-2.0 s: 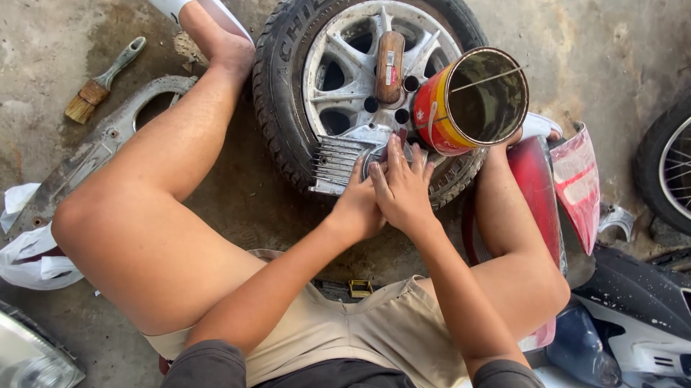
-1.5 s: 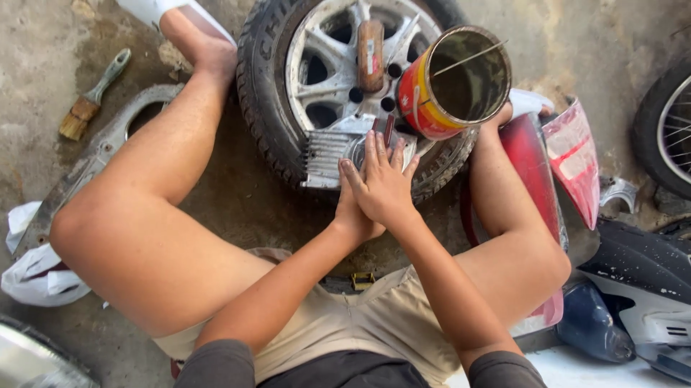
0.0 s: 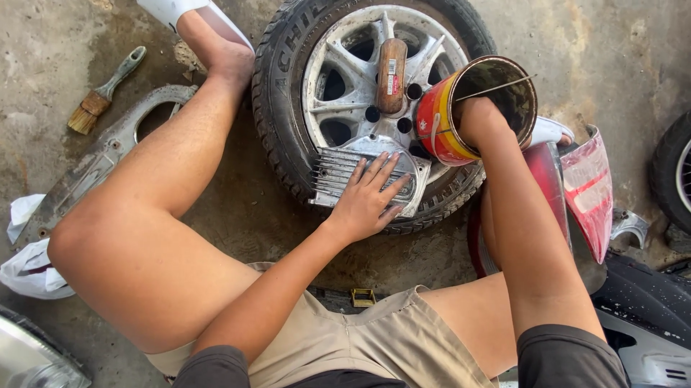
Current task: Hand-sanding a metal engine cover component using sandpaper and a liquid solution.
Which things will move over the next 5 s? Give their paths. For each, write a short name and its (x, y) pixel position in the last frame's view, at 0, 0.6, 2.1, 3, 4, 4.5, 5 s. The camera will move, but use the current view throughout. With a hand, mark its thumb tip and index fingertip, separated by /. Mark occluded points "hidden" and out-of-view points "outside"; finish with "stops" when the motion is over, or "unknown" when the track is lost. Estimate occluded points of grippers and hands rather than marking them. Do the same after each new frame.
folded dark red sandpaper: hidden (450, 173) (482, 137) (502, 115) (479, 140) (445, 140) (436, 152)
left hand: (400, 207)/(408, 174) (395, 192)/(397, 160) (375, 191)/(371, 161) (359, 167)/(325, 133) (406, 193)/(399, 150) (368, 173)/(352, 137) (387, 182)/(381, 148)
right hand: (461, 125)/(459, 119) (466, 190)/(457, 168) (513, 147)/(490, 133) (527, 120)/(520, 114) (501, 146)/(476, 136) (470, 156)/(458, 139) (466, 128)/(457, 123)

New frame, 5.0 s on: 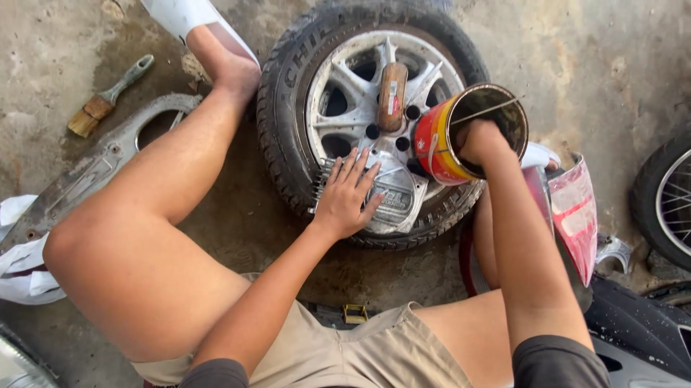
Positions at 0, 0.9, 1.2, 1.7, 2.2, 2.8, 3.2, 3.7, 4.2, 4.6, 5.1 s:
folded dark red sandpaper: (433, 168) (417, 187) (413, 189) (458, 132) (431, 136) (420, 141) (419, 147) (417, 156) (449, 141) (450, 147) (452, 157)
left hand: (384, 194)/(380, 161) (393, 194)/(378, 150) (372, 210)/(348, 170) (372, 213)/(378, 179) (414, 189)/(404, 155) (398, 177)/(369, 166) (386, 170)/(374, 167) (392, 170)/(387, 147) (374, 188)/(377, 156) (360, 202)/(356, 170) (406, 174)/(403, 157)
right hand: (463, 149)/(455, 143) (444, 191)/(434, 188) (426, 192)/(420, 185) (472, 148)/(471, 139) (449, 148)/(447, 144) (440, 153)/(443, 151) (433, 149)/(429, 149) (440, 167)/(432, 161) (470, 147)/(469, 146) (434, 153)/(429, 148) (479, 175)/(478, 169)

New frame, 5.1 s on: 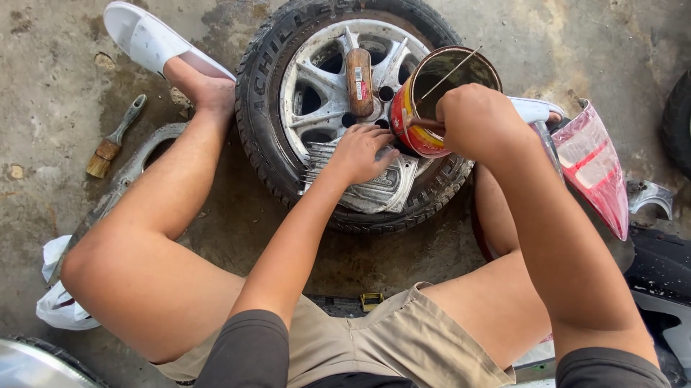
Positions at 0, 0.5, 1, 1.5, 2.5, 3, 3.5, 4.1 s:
folded dark red sandpaper: (428, 125) (430, 129) (430, 129) (431, 128) (443, 117) (438, 127) (433, 136) (424, 111)
left hand: (397, 153)/(393, 138) (368, 179)/(366, 150) (393, 175)/(379, 148) (381, 185)/(372, 150) (396, 162)/(387, 134) (368, 212)/(370, 177) (378, 196)/(375, 162) (379, 199)/(373, 164)
right hand: (458, 135)/(457, 130) (455, 142)/(454, 134) (435, 123)/(437, 123) (462, 123)/(442, 119) (473, 120)/(464, 113) (426, 110)/(426, 111) (461, 126)/(444, 124) (450, 119)/(437, 110)

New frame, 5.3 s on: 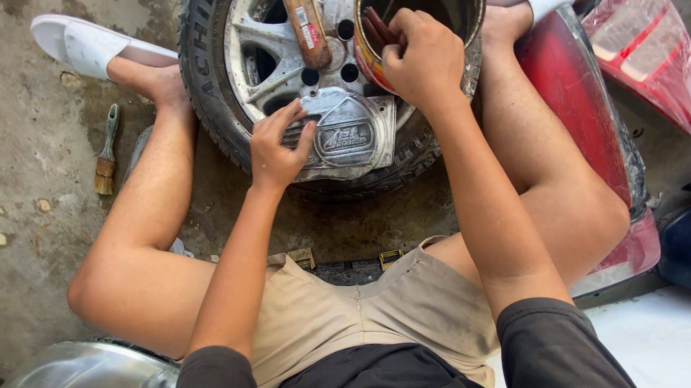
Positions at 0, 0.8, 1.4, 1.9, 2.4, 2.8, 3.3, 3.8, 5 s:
folded dark red sandpaper: (379, 28) (382, 24) (380, 36) (394, 55) (411, 80) (386, 158) (448, 51) (443, 49) (372, 180)
left hand: (311, 126)/(297, 101) (295, 198)/(304, 167) (373, 190)/(389, 159) (363, 212)/(373, 180) (362, 196)/(353, 143) (359, 174)/(351, 129) (349, 157)/(330, 120) (351, 149)/(329, 108) (382, 214)/(347, 175)
right hand: (399, 47)/(398, 37) (394, 43)/(396, 29) (407, 56)/(392, 43) (428, 38)/(432, 37) (445, 84)/(432, 74) (400, 160)/(397, 153) (467, 40)/(450, 43) (467, 45)/(453, 38) (389, 180)/(380, 164)

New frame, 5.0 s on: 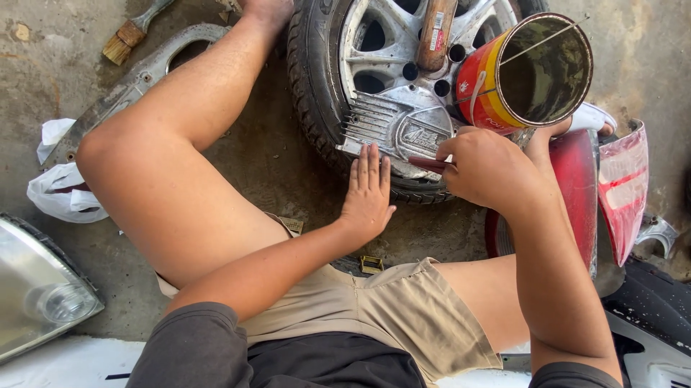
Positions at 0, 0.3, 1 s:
folded dark red sandpaper: (431, 165) (438, 164) (432, 138)
left hand: (394, 205)/(386, 156) (420, 219)/(432, 186) (351, 169)/(345, 151)
right hand: (452, 169)/(441, 155) (465, 170)/(454, 161) (443, 156)/(441, 136)

